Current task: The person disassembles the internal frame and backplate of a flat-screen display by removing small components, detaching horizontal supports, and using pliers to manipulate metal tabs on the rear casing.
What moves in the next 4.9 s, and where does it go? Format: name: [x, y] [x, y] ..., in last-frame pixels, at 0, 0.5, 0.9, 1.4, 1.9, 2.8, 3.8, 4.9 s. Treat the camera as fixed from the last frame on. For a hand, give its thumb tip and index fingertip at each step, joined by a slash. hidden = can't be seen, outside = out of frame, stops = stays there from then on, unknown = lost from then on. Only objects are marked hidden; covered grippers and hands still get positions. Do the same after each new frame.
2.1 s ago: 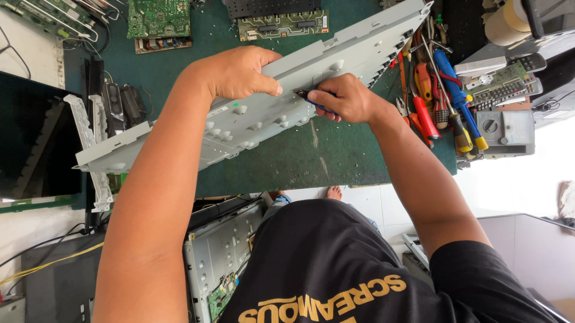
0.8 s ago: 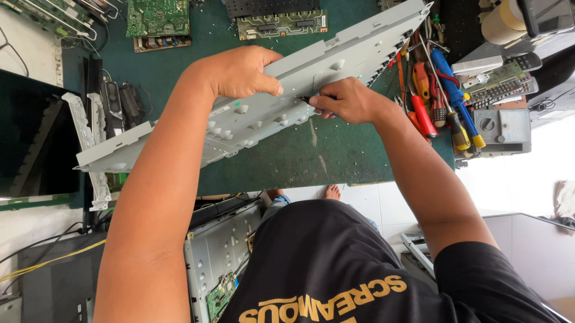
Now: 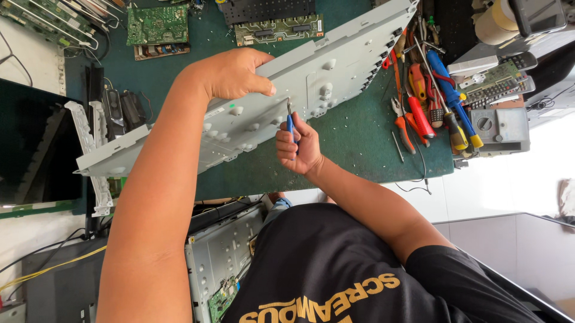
blue-handled cutting pliers: [290, 121] [316, 135] [304, 105] [303, 104] [303, 122] [305, 115] [310, 108] [310, 109]
left hand: [274, 95]/[271, 62] [270, 91]/[275, 90] [270, 91]/[276, 89] [271, 93]/[268, 92] [272, 95]/[276, 94] [272, 95]/[276, 94] [274, 101]/[273, 101] [274, 104]/[271, 104]
right hand: [294, 120]/[300, 142] [311, 145]/[321, 151] [307, 110]/[317, 123] [308, 105]/[322, 123] [305, 115]/[306, 134] [305, 112]/[321, 129] [310, 114]/[333, 121] [307, 118]/[325, 130]

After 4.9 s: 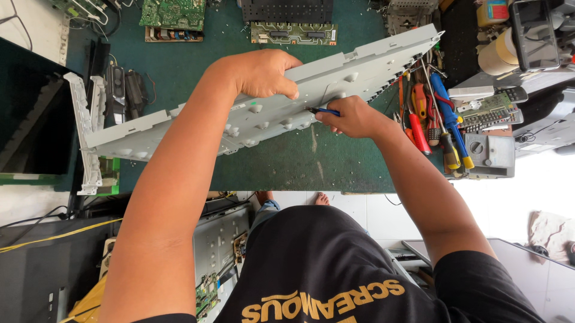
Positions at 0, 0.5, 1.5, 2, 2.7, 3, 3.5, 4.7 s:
grey metal display backplate with white lining: [271, 102] [272, 102] [273, 104] [273, 106] [272, 105] [272, 104] [273, 107] [298, 183]
blue-handled cutting pliers: [323, 111] [323, 112] [322, 112] [322, 113] [319, 111] [330, 130] [405, 130] [410, 122]
left hand: [295, 100]/[292, 100] [295, 101]/[292, 100] [296, 105]/[296, 104] [297, 106]/[297, 106] [297, 105]/[293, 104] [298, 105]/[302, 104] [301, 101]/[306, 88] [350, 242]/[324, 173]
right hand: [319, 120]/[334, 134] [321, 121]/[334, 133] [321, 122]/[339, 131] [322, 124]/[333, 134] [321, 122]/[337, 130] [327, 141]/[349, 142] [400, 140]/[416, 136] [455, 152]/[449, 175]

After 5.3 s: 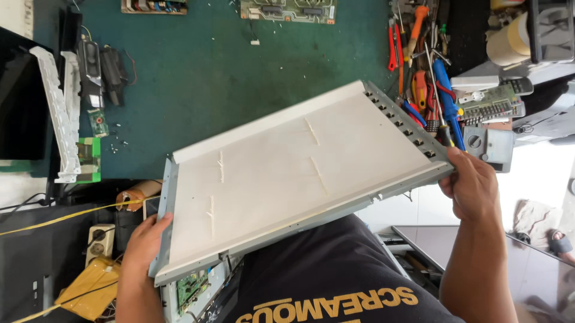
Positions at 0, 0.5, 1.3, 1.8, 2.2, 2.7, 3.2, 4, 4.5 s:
grey metal display backplate with white lining: [287, 176] [244, 110] [252, 109] stops
white plastic support strip: [320, 176] [288, 133] [286, 138] [286, 138] [284, 136] [301, 144] [270, 156] [121, 66] [144, 71]
left hand: [169, 220]/[174, 223] [121, 126]/[128, 132] [149, 132]/[133, 128] [231, 229]/[234, 229] [241, 198]/[242, 194] [247, 173]/[251, 164] [249, 145]/[251, 139] [93, 72]/[106, 79] [236, 176]/[243, 165]
right hand: [454, 153]/[449, 176] [389, 152]/[377, 163] [364, 169]/[371, 172] [323, 160]/[327, 156] [284, 139]/[286, 142] [295, 137]/[293, 138] [267, 153]/[264, 159] [313, 212]/[316, 215] [346, 187]/[349, 189]

